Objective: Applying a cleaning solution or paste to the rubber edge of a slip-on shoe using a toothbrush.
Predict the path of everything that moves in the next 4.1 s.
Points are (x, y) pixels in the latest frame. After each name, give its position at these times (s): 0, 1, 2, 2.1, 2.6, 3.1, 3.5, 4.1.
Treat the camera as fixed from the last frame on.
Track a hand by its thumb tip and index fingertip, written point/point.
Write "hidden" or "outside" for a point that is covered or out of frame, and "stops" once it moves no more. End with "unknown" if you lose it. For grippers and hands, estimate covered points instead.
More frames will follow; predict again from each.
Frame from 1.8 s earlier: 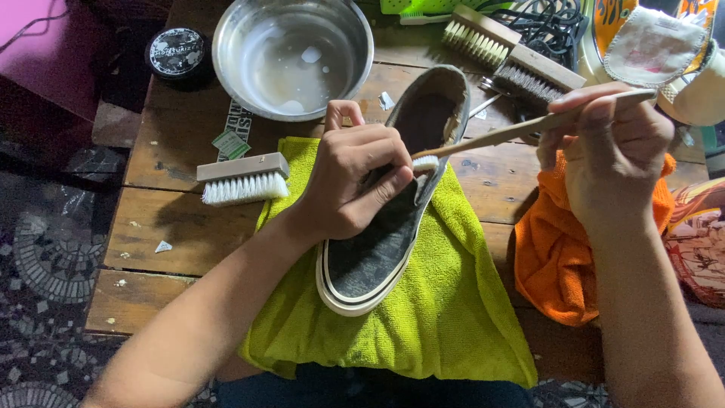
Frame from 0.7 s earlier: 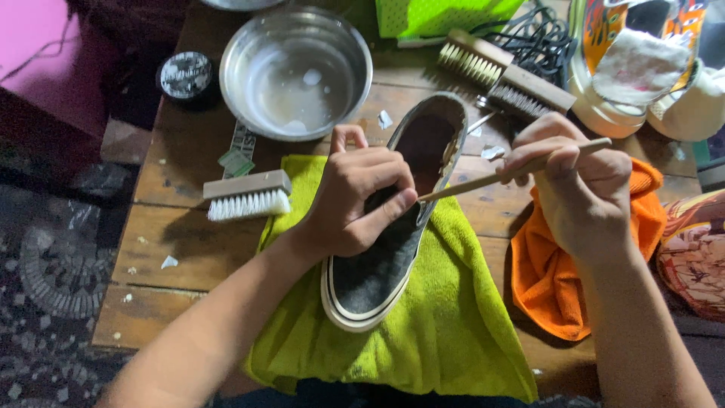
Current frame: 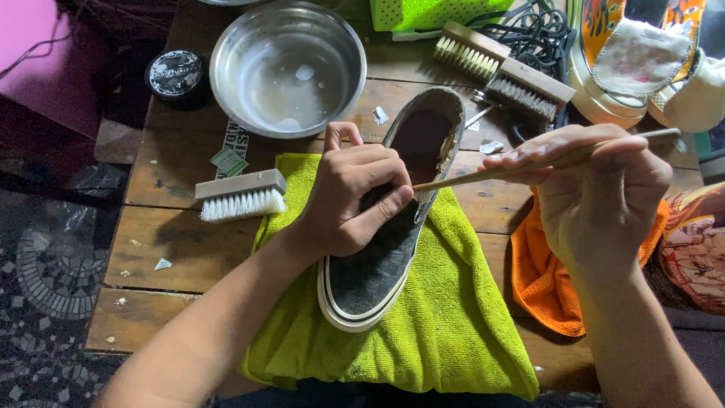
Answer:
wooden toothbrush: (538, 164) (507, 168) (508, 162) (525, 157) (512, 161) (509, 164) (526, 162) (509, 163)
right hand: (628, 143)/(541, 158) (552, 154)/(489, 174) (567, 132)/(495, 160) (617, 120)/(532, 148) (577, 133)/(506, 162) (571, 135)/(498, 164) (608, 128)/(524, 154) (575, 135)/(497, 160)

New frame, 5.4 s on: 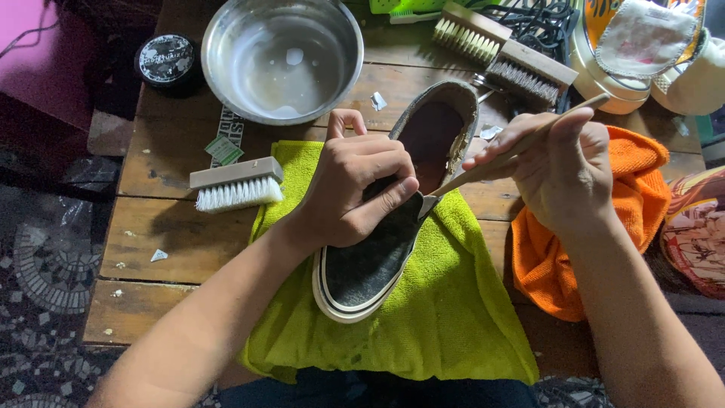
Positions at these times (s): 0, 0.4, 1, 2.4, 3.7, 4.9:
dark gray slip-on shoe: (395, 205) (395, 204) (397, 203) (432, 250) (422, 175) (403, 197)
wooden toothbrush: (513, 150) (526, 151) (523, 153) (587, 106) (605, 64) (374, 75)
left hand: (418, 177)/(398, 194) (415, 175)/(397, 193) (417, 177)/(399, 195) (438, 201)/(417, 202) (362, 153)/(384, 142) (401, 162)/(398, 162)
right hand: (579, 118)/(496, 148) (599, 123)/(505, 153) (587, 129)/(515, 163) (708, 51)/(619, 84) (701, 54)/(627, 65) (384, 70)/(359, 57)

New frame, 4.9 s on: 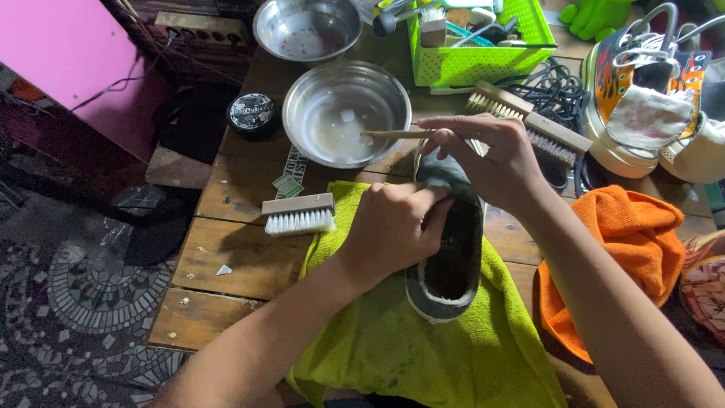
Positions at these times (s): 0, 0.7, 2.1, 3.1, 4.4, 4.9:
dark gray slip-on shoe: (446, 232) (443, 225) (440, 218) (453, 215) (456, 245) (457, 245)
wooden toothbrush: (431, 135) (415, 143) (428, 176) (588, 196) (587, 257) (552, 273)
left hand: (446, 203)/(443, 203) (448, 201)/(443, 204) (487, 275)/(447, 286) (448, 190)/(444, 190) (449, 232)/(427, 236) (451, 238)/(432, 236)
right hand: (439, 132)/(420, 121) (421, 153)/(407, 142) (436, 170)/(427, 173) (660, 159)/(623, 183) (669, 269)/(583, 255) (562, 314)/(543, 265)

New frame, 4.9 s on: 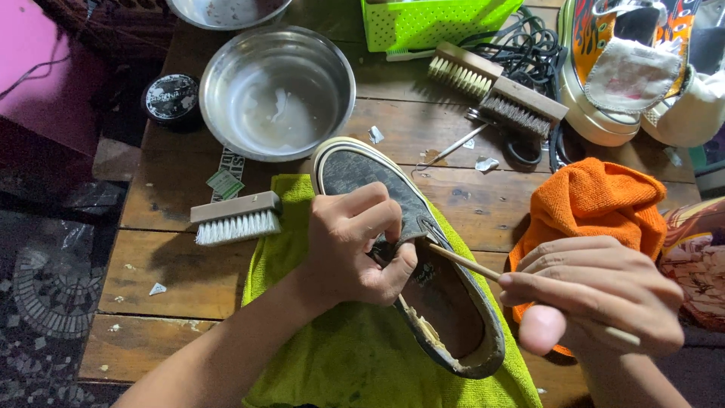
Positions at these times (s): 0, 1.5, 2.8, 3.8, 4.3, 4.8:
wooden toothbrush: (519, 287) (509, 294) (523, 294) (505, 267) (534, 272) (533, 266)
left hand: (404, 245)/(380, 245) (384, 250)/(366, 245) stops
right hand: (528, 343)/(510, 274) (575, 365)/(495, 288) (484, 313)/(490, 280) (464, 276)/(474, 261) (501, 270)/(505, 262) (494, 266)/(502, 257)

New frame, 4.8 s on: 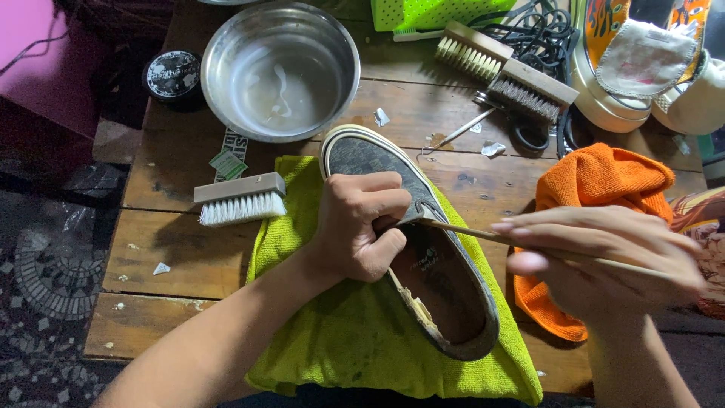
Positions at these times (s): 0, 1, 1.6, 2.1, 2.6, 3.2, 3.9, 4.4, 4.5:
wooden toothbrush: (538, 247) (550, 244) (546, 245) (535, 240) (525, 242) (531, 236) (542, 257) (511, 299) (516, 309)
right hand: (499, 248)/(507, 239) (525, 244)/(526, 250) (530, 241)/(527, 242) (511, 251)/(503, 247) (492, 250)/(496, 248) (505, 245)/(497, 242) (522, 262)/(505, 260) (469, 321)/(484, 290) (491, 327)/(495, 293)

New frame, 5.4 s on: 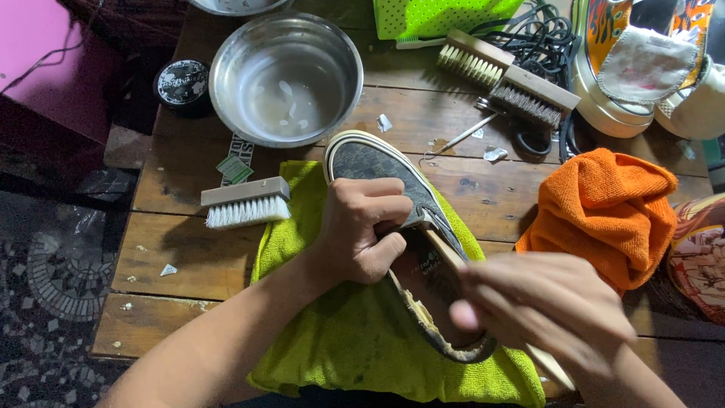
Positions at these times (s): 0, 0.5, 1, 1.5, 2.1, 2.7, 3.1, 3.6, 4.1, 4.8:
wooden toothbrush: (493, 300) (510, 303) (522, 275) (509, 290) (499, 277) (491, 281) (540, 260) (510, 295) (479, 300) (474, 291)
right hand: (444, 306)/(465, 272) (478, 328)/(490, 281) (495, 286)/(487, 279) (471, 313)/(477, 278) (458, 292)/(462, 267) (450, 292)/(460, 275) (514, 274)/(500, 264) (515, 378)/(499, 306) (463, 399)/(458, 288) (456, 350)/(456, 276)

